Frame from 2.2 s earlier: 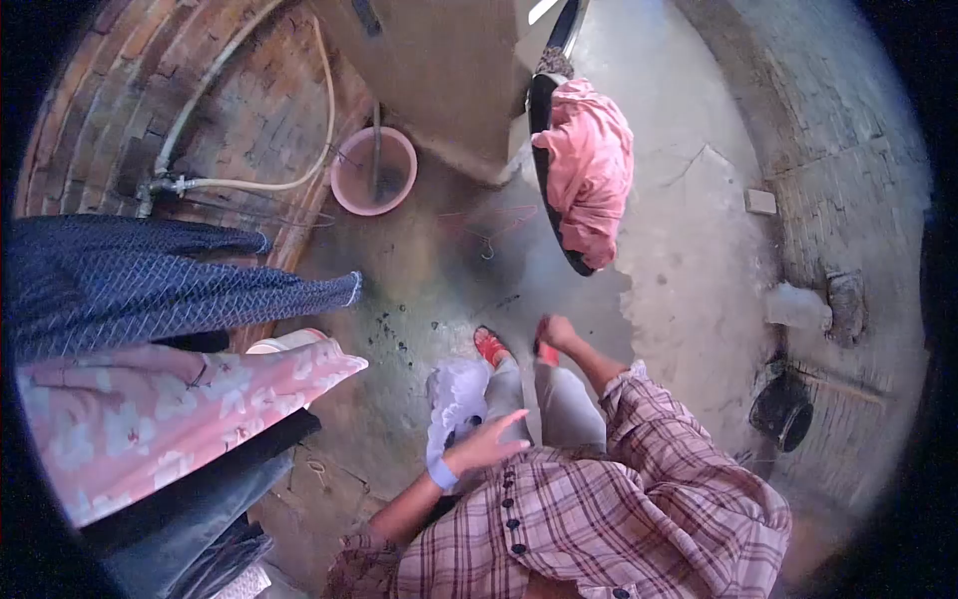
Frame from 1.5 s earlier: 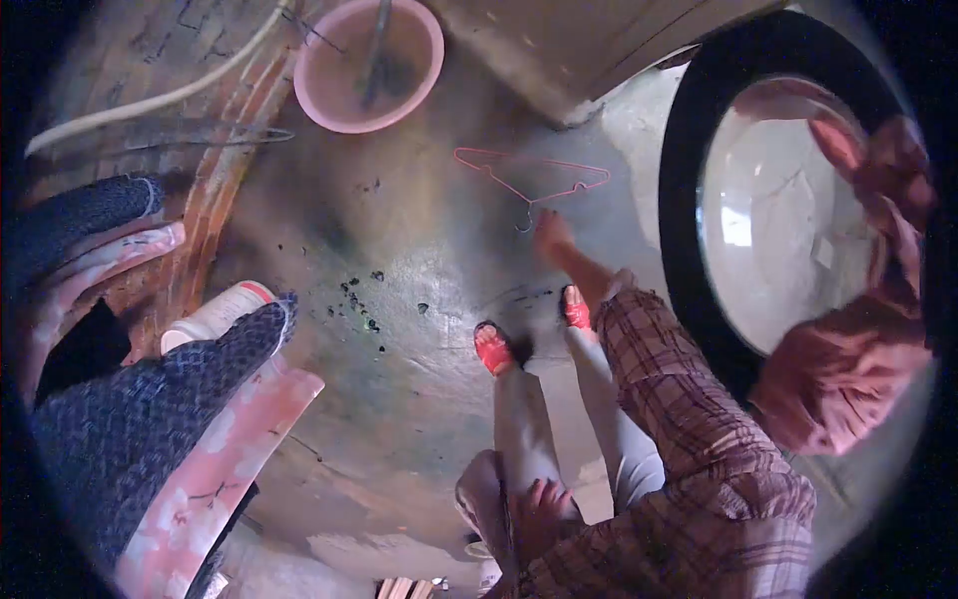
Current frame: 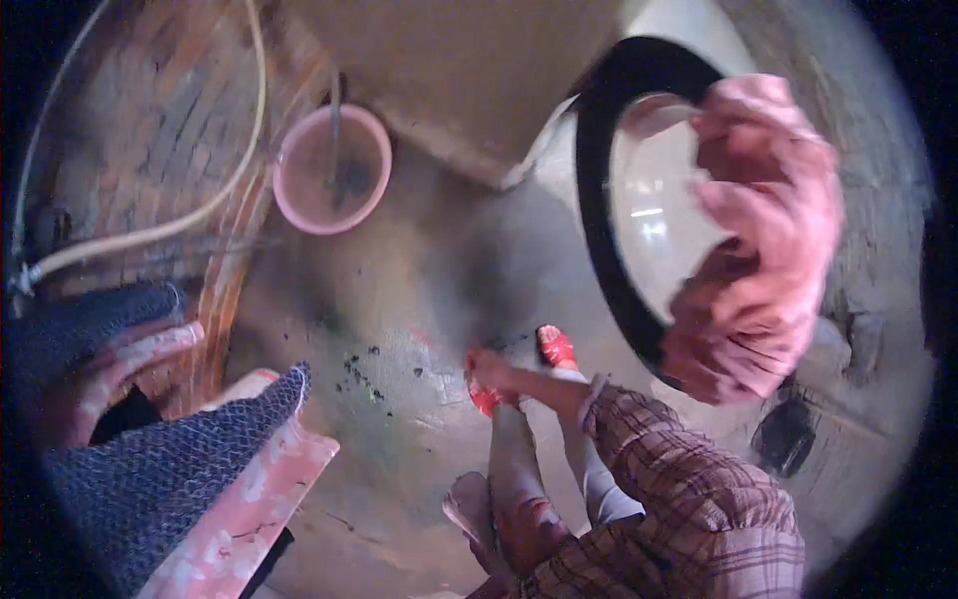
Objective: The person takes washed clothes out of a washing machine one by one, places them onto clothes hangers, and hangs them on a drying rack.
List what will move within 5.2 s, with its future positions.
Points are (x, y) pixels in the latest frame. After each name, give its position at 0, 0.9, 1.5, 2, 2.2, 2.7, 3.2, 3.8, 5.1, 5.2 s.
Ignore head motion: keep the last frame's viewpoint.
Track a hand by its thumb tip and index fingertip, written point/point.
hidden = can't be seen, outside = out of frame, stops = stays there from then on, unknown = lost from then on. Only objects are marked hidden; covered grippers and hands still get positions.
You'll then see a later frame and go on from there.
pink wire clothes hanger: (454, 359) hidden (884, 236) (881, 137) hidden hidden hidden hidden hidden hidden
pink long-sleeved shirt: (763, 240) (763, 240) (763, 240) (863, 233) hidden hidden hidden hidden hidden hidden
lavender bra: hidden outside (845, 538) hidden hidden hidden hidden hidden hidden hidden

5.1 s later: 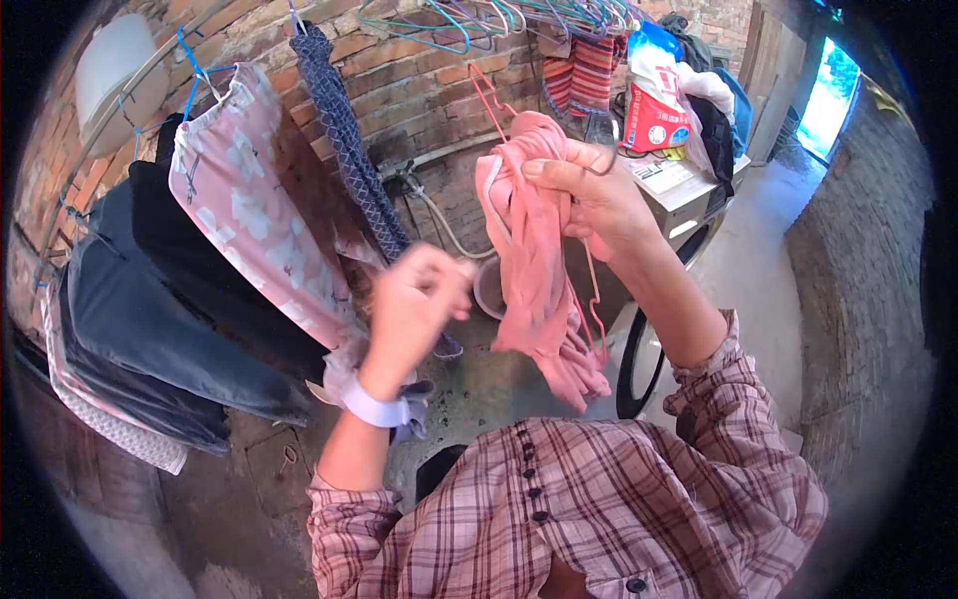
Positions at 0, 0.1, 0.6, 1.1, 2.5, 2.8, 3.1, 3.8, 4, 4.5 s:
pink wire clothes hanger: (576, 240) (576, 241) (565, 249) (622, 290) (562, 178) (580, 182) (570, 170) (577, 245) (580, 198) (544, 175)
pink long-sleeved shirt: (536, 255) (538, 249) (526, 264) (446, 316) (484, 304) (491, 308) (478, 322) (484, 310) (513, 295) (592, 284)
lavender bra: (382, 401) (410, 418) (447, 412) (392, 412) (394, 416) (394, 431) (375, 424) (388, 420) (389, 418) (438, 412)
left hand: (467, 269)/(460, 272) (511, 300)/(501, 284) (497, 278)/(507, 288) (361, 247)/(366, 241) (385, 318)/(384, 293) (424, 321)/(402, 311) (395, 299)/(384, 300) (390, 314)/(377, 296) (403, 327)/(398, 312) (520, 320)/(513, 284)
right hand: (537, 169)/(519, 164) (544, 167)/(524, 160) (548, 212)/(519, 199) (581, 268)/(591, 275) (571, 209)/(569, 205) (576, 205)/(581, 205) (577, 229)/(574, 207) (574, 231)/(562, 234) (577, 198)/(569, 201) (563, 206)/(560, 215)

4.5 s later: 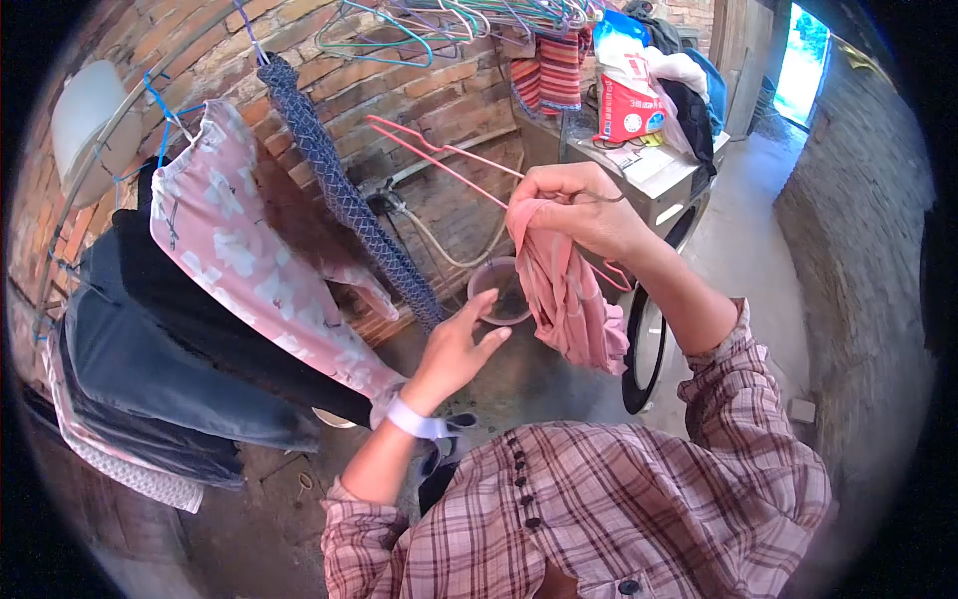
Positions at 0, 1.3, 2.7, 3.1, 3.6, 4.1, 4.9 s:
pink wire clothes hanger: (506, 187) (555, 223) (429, 332) (461, 280) (447, 291) (448, 309) (415, 284)
pink long-sleeved shirt: (566, 292) (483, 323) (433, 354) (402, 356) (400, 351) (407, 360) (456, 357)
lavender bra: (434, 428) (393, 433) (384, 434) (339, 445) (339, 439) (315, 441) (351, 435)
left hand: (505, 330)/(494, 295) (384, 313)/(385, 310) (380, 302)/(393, 277) (306, 292)/(312, 278) (283, 289)/(288, 282) (308, 298)/(307, 289) (351, 304)/(353, 290)
right hand: (528, 216)/(526, 226) (562, 238)/(557, 237) (535, 325)/(477, 318) (518, 303)/(490, 298) (480, 303)/(459, 290) (472, 312)/(458, 309) (418, 279)/(416, 283)

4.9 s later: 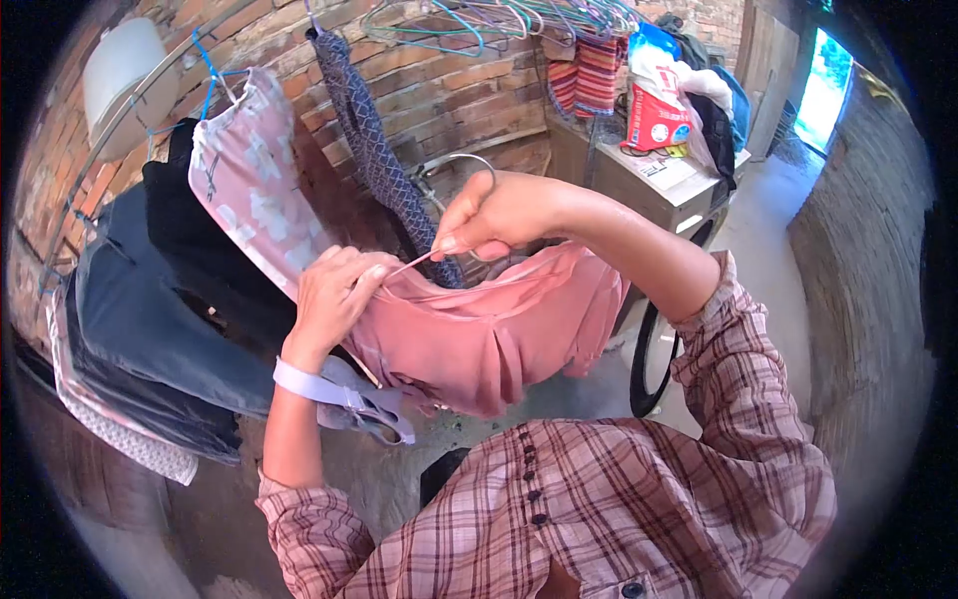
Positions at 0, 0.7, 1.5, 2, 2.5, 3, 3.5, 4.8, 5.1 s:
pink wire clothes hanger: (446, 258) (491, 229) (464, 221) (420, 236) (357, 244) (281, 298) (249, 387) (68, 407) (67, 347)
pink long-sleeved shirt: (479, 332) (479, 309) (480, 316) (472, 311) (423, 327) (396, 359) (374, 421) (205, 437) (188, 405)
lavender bra: (364, 404) (343, 426) (340, 421) (376, 397) (317, 429) (320, 488) (291, 545) outside outside
left hand: (379, 272)/(383, 260) (327, 285)/(329, 285) (313, 255)/(332, 242) (383, 268)/(383, 264) (282, 304)/(278, 309) (238, 363)/(240, 372) (213, 435)/(215, 438) (221, 544)/(218, 533) (268, 562)/(269, 554)
right hand: (451, 251)/(448, 257) (505, 220)/(496, 227) (475, 222)/(467, 223) (424, 232)/(423, 229) (522, 290)/(506, 262) (462, 288)/(458, 279) (500, 354)/(485, 349) (89, 414)/(95, 418) (86, 365)/(92, 369)

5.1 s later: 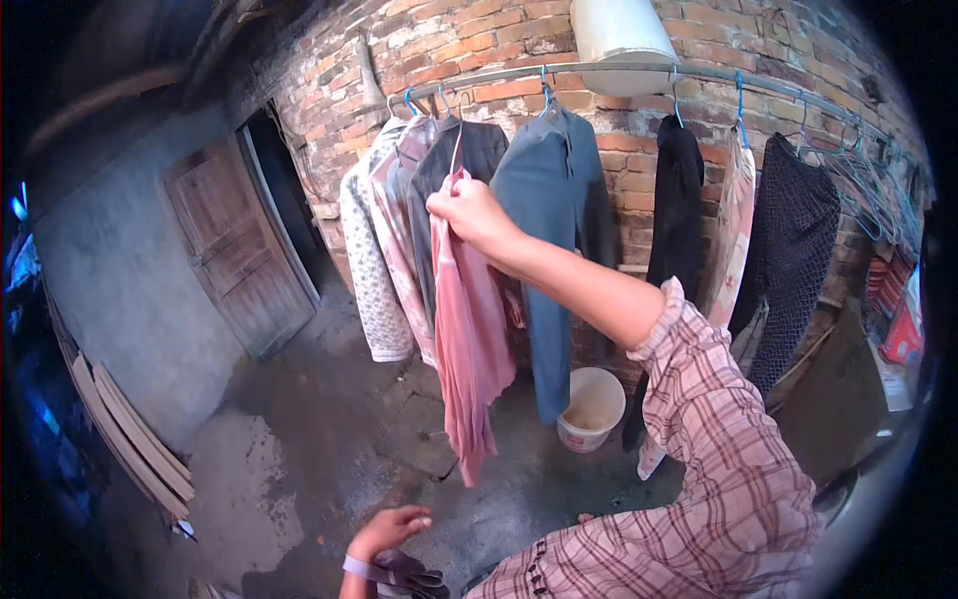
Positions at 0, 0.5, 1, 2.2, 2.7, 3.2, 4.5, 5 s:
pink wire clothes hanger: (455, 165) (472, 103) (491, 129) hidden hidden hidden hidden hidden
pink long-sleeved shirt: (469, 329) (480, 232) (477, 319) stops
lavender bra: (404, 577) hidden hidden hidden (825, 544) (843, 531) (847, 528) hidden
left hand: (428, 525)/(427, 515) (448, 528)/(448, 521) (481, 526)/(482, 519) unknown
right hand: (434, 204)/(440, 215) (441, 118)/(455, 126) (512, 391)/(521, 389) unknown

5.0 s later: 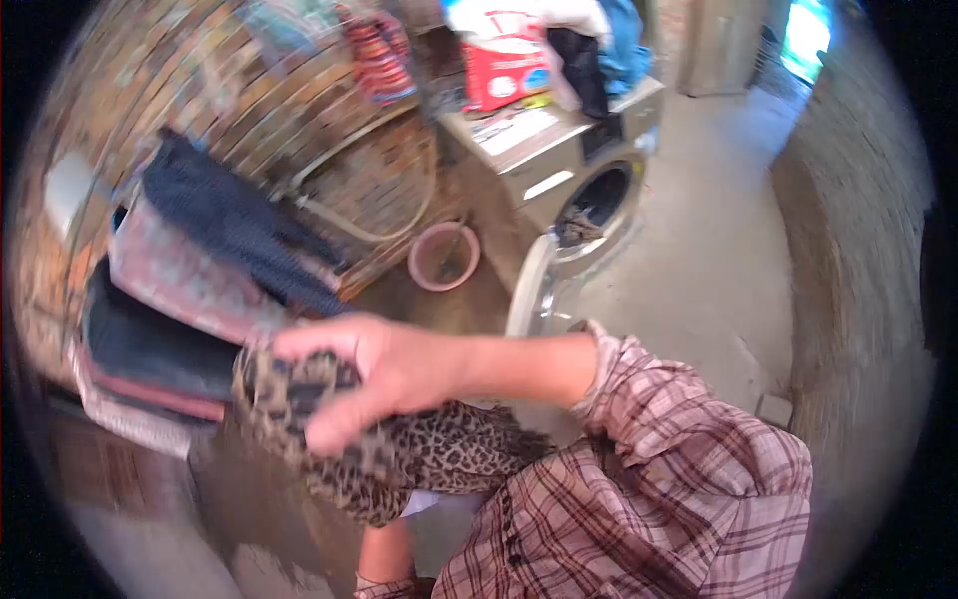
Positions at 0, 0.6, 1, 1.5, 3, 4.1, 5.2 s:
leopard-print top: (382, 442) (251, 514) (247, 515) (255, 539) (307, 544) (272, 419) (207, 322)
lavender bra: (427, 503) outside outside outside outside (252, 546) (158, 408)
left hand: (397, 434)/(389, 413) (197, 559)/(196, 554) (180, 575)/(192, 565) (168, 593)/(158, 565) (221, 590)/(214, 568) (203, 441)/(200, 422) (138, 325)/(143, 322)
right hand: (317, 450)/(272, 403) (183, 426)/(200, 401) (166, 423)/(168, 420) (175, 389)/(178, 404) (282, 446)/(284, 453) (250, 325)/(241, 330) (179, 258)/(185, 253)

